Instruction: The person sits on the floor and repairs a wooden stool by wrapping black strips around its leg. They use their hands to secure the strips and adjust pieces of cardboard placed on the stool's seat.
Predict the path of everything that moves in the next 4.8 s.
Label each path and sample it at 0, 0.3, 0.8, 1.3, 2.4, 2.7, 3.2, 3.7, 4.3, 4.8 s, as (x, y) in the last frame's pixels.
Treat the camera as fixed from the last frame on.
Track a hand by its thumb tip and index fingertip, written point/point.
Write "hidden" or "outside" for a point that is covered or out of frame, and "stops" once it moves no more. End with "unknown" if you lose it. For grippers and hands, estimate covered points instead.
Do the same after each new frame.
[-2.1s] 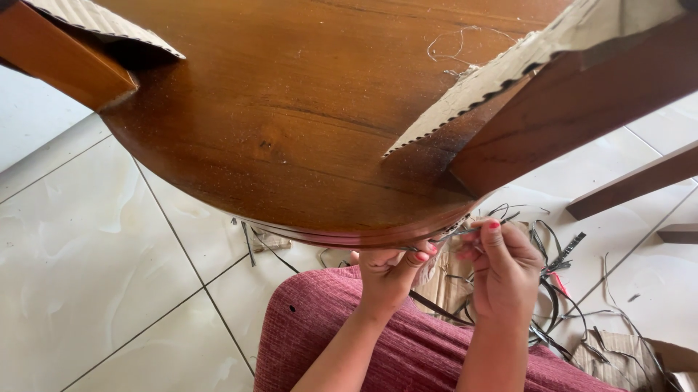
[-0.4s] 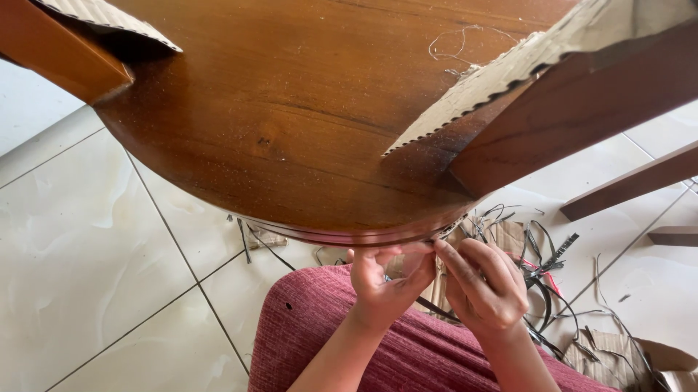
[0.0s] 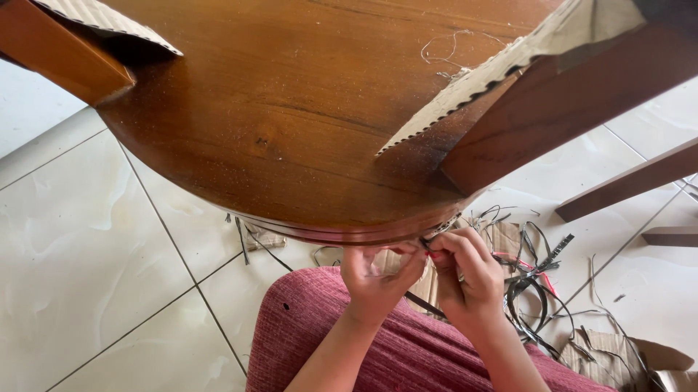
black plastic strip: (425, 244) (421, 248) (423, 247) (431, 239) (438, 235) stops
black plastic strip: hidden hidden hidden hidden (451, 277) (444, 287) (447, 285) (498, 274) (465, 261) (433, 249)
left hand: (421, 256)/(384, 231) (421, 254)/(418, 246) (414, 272)/(392, 252) (394, 248)/(400, 262) (409, 314)/(417, 319) (448, 302)/(444, 268) (440, 296)/(419, 302) (406, 283)/(417, 267) (403, 242)/(388, 226) (407, 268)/(406, 266)
right hand: (440, 249)/(432, 247) (429, 256)/(427, 253) (437, 254)/(438, 253) (465, 247)/(477, 235) (449, 278)/(448, 281) (438, 282)/(442, 284) (450, 298)/(450, 307) (516, 261)/(506, 266) (440, 228)/(441, 232) (442, 246)/(438, 247)

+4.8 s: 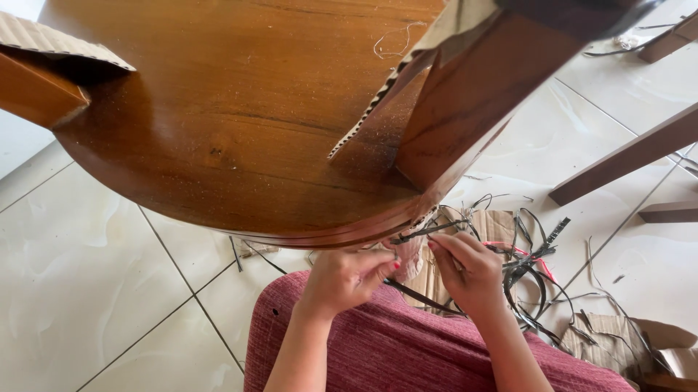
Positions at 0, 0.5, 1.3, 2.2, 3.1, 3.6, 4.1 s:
black plastic strip: (420, 246) (419, 269) (418, 272) (412, 262) (417, 261) (409, 249) (393, 249)
left hand: (394, 267)/(394, 265) (400, 276)/(419, 262) (409, 278)/(414, 273) (410, 284)/(414, 284) (402, 289)/(403, 291) (384, 264)/(383, 271) (376, 255)/(383, 240)
right hand: (429, 242)/(425, 244) (418, 283)/(419, 278) (432, 269)/(423, 256) (421, 266)/(414, 260) (437, 246)/(426, 270) (442, 229)/(434, 249) (405, 283)/(406, 286)

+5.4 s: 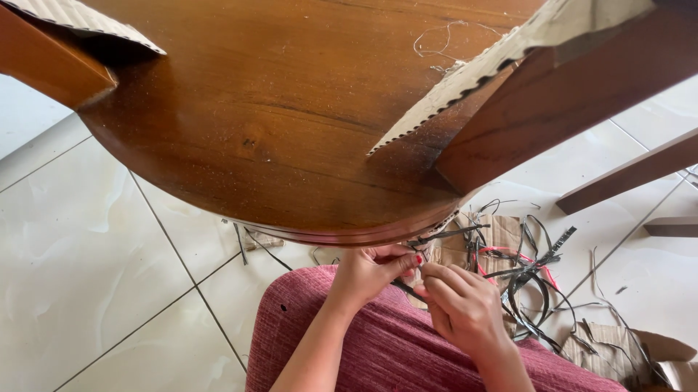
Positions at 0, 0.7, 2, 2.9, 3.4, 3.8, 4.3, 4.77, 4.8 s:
left hand: (418, 259)/(418, 260) (417, 264)/(417, 257) (416, 265)/(418, 259) (406, 260)/(411, 260) (413, 262)/(415, 263) (413, 261)/(415, 266) (402, 251)/(394, 245) (391, 249)/(382, 239) (390, 251)/(381, 246)
right hand: (418, 284)/(424, 289) (417, 288)/(420, 284) (421, 259)/(424, 254) (421, 268)/(419, 259) (417, 267)/(414, 269) (417, 266)/(422, 258) (440, 250)/(438, 251) (456, 249)/(452, 247) (459, 250)/(455, 246)

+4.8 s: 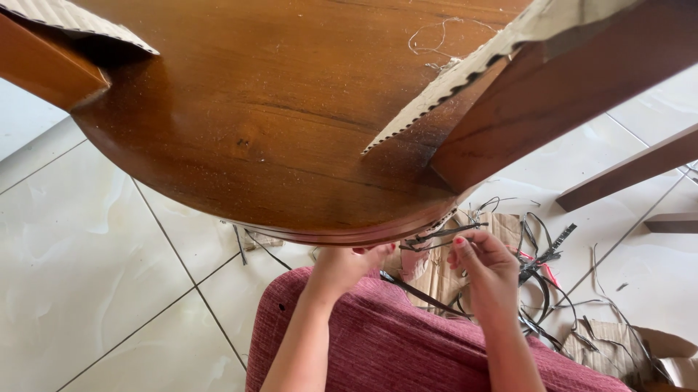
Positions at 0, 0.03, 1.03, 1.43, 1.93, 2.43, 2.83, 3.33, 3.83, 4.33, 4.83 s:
thin black plastic strip: hidden hidden (473, 236) (472, 222) (468, 216) (456, 217) (428, 233) (421, 227) (436, 248) (430, 276) (425, 285)
left hand: (391, 248)/(382, 238) (390, 250)/(381, 245) (421, 313)/(410, 321) (423, 306)/(412, 316) (434, 296)/(427, 289) (391, 256)/(375, 265) (387, 249)/(376, 253) (397, 240)/(388, 238) (390, 259)/(386, 260) (423, 296)/(429, 284) (421, 279)/(431, 276)
right hand: (456, 247)/(452, 246) (459, 249)/(456, 244) (456, 277)/(459, 269) (453, 264)/(459, 241) (464, 241)/(461, 232) (467, 243)/(459, 228) (446, 245)/(425, 234) (438, 246)/(421, 234) (437, 254)/(431, 241) (436, 283)/(430, 271) (427, 298)/(433, 281)

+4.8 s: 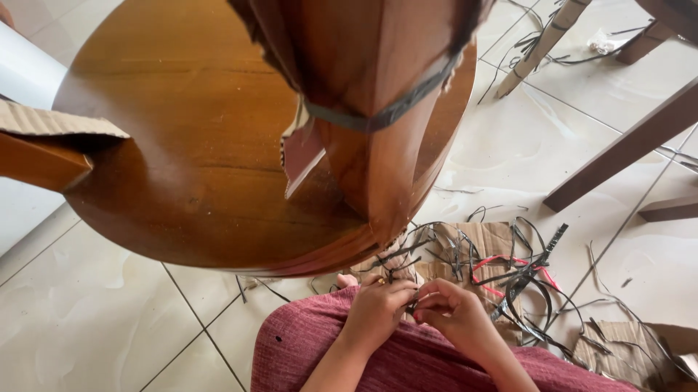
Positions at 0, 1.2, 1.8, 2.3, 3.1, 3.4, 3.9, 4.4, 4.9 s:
thin black plastic strip: (412, 305) (416, 301) (417, 294) (415, 300) (412, 292) (412, 284) (421, 277) (394, 305) (409, 277)
left hand: (408, 299)/(417, 295) (409, 309)/(420, 312) (412, 312)/(419, 318) (410, 322)/(417, 320) (404, 319)/(415, 317) (406, 322)/(414, 320) (405, 316)/(409, 315) (374, 294)/(377, 309) (380, 298)/(384, 311)
right hand: (415, 317)/(419, 299) (412, 307)/(404, 289) (419, 291)/(421, 289) (421, 306)/(420, 288) (413, 304)/(415, 296) (410, 293)/(416, 284) (427, 279)/(427, 277) (416, 316)/(412, 311) (430, 270)/(427, 273)

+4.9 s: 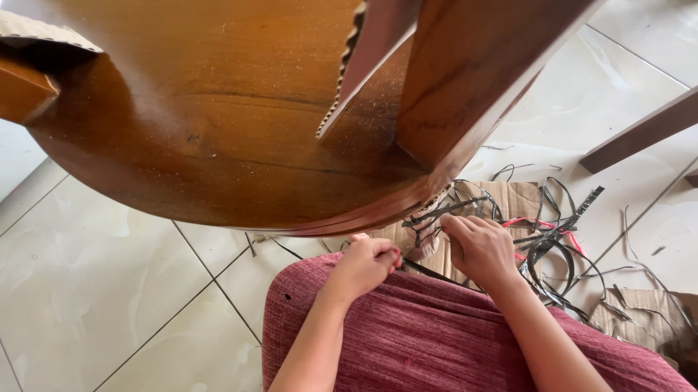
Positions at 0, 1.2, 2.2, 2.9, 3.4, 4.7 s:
thin black plastic strip: (428, 236) (416, 243) (423, 243) (429, 259) (419, 271) (418, 244)
left hand: (396, 257)/(399, 271) (413, 241)/(415, 238) (421, 243)/(418, 235) (418, 251)/(413, 244) stops
right hand: (450, 230)/(447, 232) (426, 260)/(423, 278) (437, 256)/(448, 278) (409, 278)/(412, 271) (424, 258)/(427, 241) (418, 253)/(422, 244)

